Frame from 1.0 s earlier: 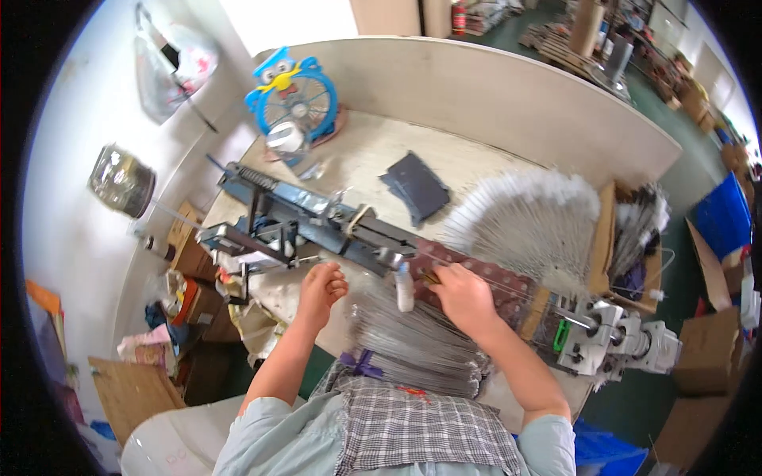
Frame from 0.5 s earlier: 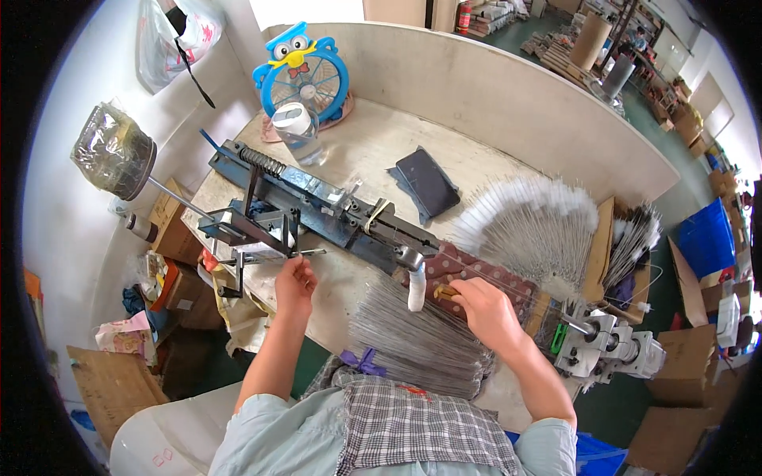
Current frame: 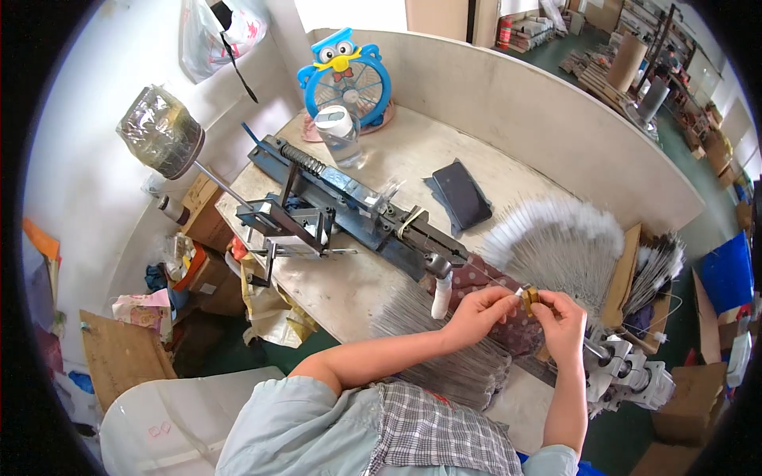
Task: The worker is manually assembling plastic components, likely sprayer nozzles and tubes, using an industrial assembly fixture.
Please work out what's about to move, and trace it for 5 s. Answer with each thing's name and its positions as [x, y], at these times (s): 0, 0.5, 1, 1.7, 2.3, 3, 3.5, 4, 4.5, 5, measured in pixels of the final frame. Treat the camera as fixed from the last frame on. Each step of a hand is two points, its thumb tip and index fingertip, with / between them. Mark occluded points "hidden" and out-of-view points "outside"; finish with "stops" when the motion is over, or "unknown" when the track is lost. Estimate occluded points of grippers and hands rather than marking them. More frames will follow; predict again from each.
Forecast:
small yellow comb tool: [530, 297] [495, 261] [487, 281] [485, 274] hidden hidden hidden hidden [482, 284] [482, 284]
white-bristled wire brush: [519, 293] [482, 267] [481, 271] [484, 272] [482, 272] [485, 273] [486, 272] [495, 280] stops
left hand: [513, 300]/[516, 306] [473, 273]/[480, 280] [463, 263]/[488, 279] [476, 275]/[478, 274] [476, 274]/[482, 273] [472, 277]/[478, 273] [475, 275]/[478, 277] [437, 265]/[478, 274] [397, 276]/[401, 266] [257, 265]/[267, 269]
right hand: [535, 307]/[538, 295] [509, 274]/[513, 266] [492, 279]/[497, 270] [494, 291]/[497, 276] [494, 291]/[495, 275] [490, 291]/[495, 274] [488, 287]/[495, 268] [503, 303]/[507, 297] [510, 343]/[512, 333] [512, 359]/[514, 358]

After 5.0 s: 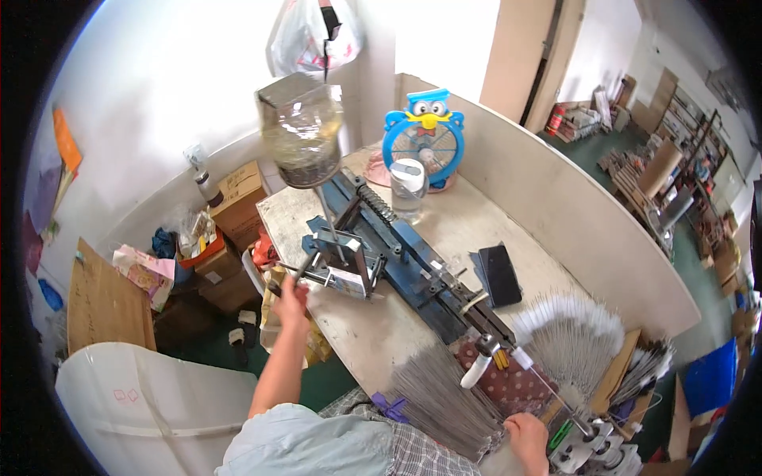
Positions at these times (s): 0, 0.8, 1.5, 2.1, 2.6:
white lever handle: [475, 371] [475, 371] [488, 365] [435, 310] [435, 310]
white-bristled wire brush: [522, 358] [522, 358] [522, 358] [565, 322] hidden
thin metal wire: hidden hidden hidden [561, 396] [544, 392]
black dispenser crank handle: [276, 288] [301, 295] stops
left hand: [289, 277]/[297, 284] [339, 245]/[305, 227] [506, 353]/[509, 368] [541, 396]/[544, 390] [536, 366]/[540, 357]
right hand: [508, 424]/[510, 424] [507, 427]/[509, 426] [510, 438]/[514, 428] [593, 408]/[596, 397] [555, 406]/[558, 401]

